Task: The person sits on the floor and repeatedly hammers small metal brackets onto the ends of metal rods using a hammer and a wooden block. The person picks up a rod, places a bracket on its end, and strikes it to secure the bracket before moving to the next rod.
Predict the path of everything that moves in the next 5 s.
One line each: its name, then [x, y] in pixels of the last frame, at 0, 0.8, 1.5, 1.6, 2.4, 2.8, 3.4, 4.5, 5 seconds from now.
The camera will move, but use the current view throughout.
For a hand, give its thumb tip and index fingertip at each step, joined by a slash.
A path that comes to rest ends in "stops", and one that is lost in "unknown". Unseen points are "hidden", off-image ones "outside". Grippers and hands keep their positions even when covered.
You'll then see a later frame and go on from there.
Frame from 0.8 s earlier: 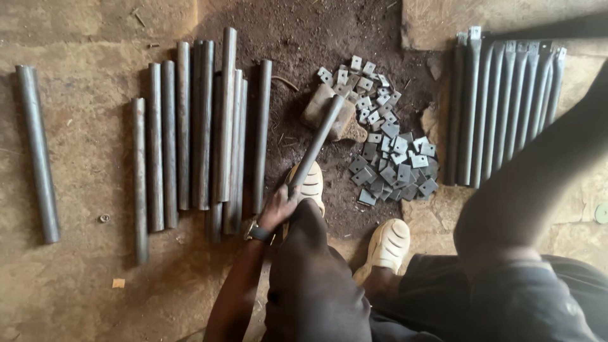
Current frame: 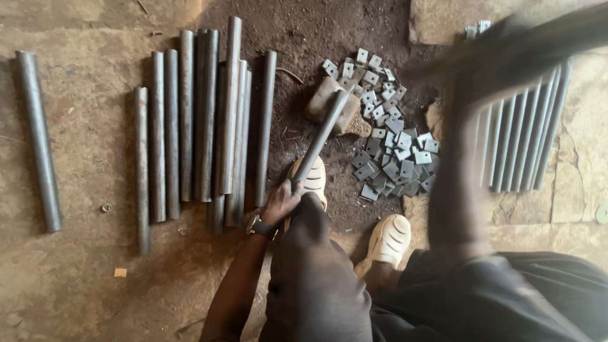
steel tube with flattened end: [320, 139] [321, 140] [318, 142] [319, 141] [305, 126] [322, 121] [364, 68] [392, 48] [384, 55]
hammer with metal handle: [518, 49] [559, 42] [452, 64] [369, 100] [363, 159] [343, 177] [347, 184] stops
small metal bracket: hidden hidden hidden hidden hidden hidden hidden [421, 34] [409, 44]
left hand: [304, 178]/[295, 184] [304, 181]/[292, 184] [303, 183]/[288, 187] [303, 183]/[288, 187] [292, 188]/[283, 173] [337, 130]/[328, 100] [368, 80]/[361, 61] [408, 59]/[406, 40] [394, 54]/[397, 40]
right hand: [482, 40]/[522, 29] [556, 21]/outside [413, 63]/[439, 47] [372, 103]/[378, 89] [347, 171]/[360, 157] [332, 180]/[343, 183] [383, 98]/[408, 91] [431, 27]/[427, 7] [409, 42]/[410, 25]

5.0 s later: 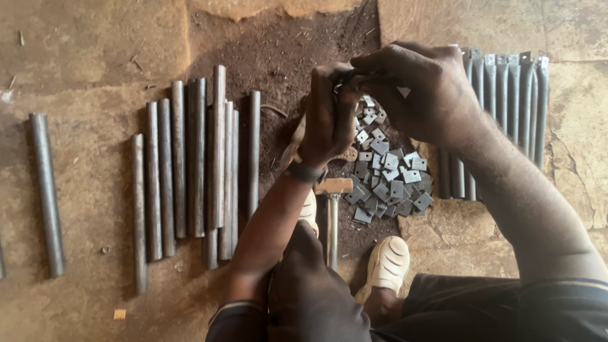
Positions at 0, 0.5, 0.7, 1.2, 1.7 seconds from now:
steel tube with flattened end: [340, 90] [344, 87] [343, 88] [348, 87] [376, 86]
hammer with metal handle: [333, 209] [333, 209] [332, 206] [386, 169] [543, 118]
small metal bracket: [354, 81] [363, 75] [361, 77] [367, 76] hidden
left hand: [348, 89]/[351, 76] [346, 88]/[349, 72] [342, 89]/[347, 74] [351, 86]/[355, 70] [380, 85]/[388, 76]
right hand: [354, 79]/[352, 65] [334, 186]/[353, 180] [319, 222]/[333, 212] [377, 161]/[375, 158] [462, 106]/[463, 81]

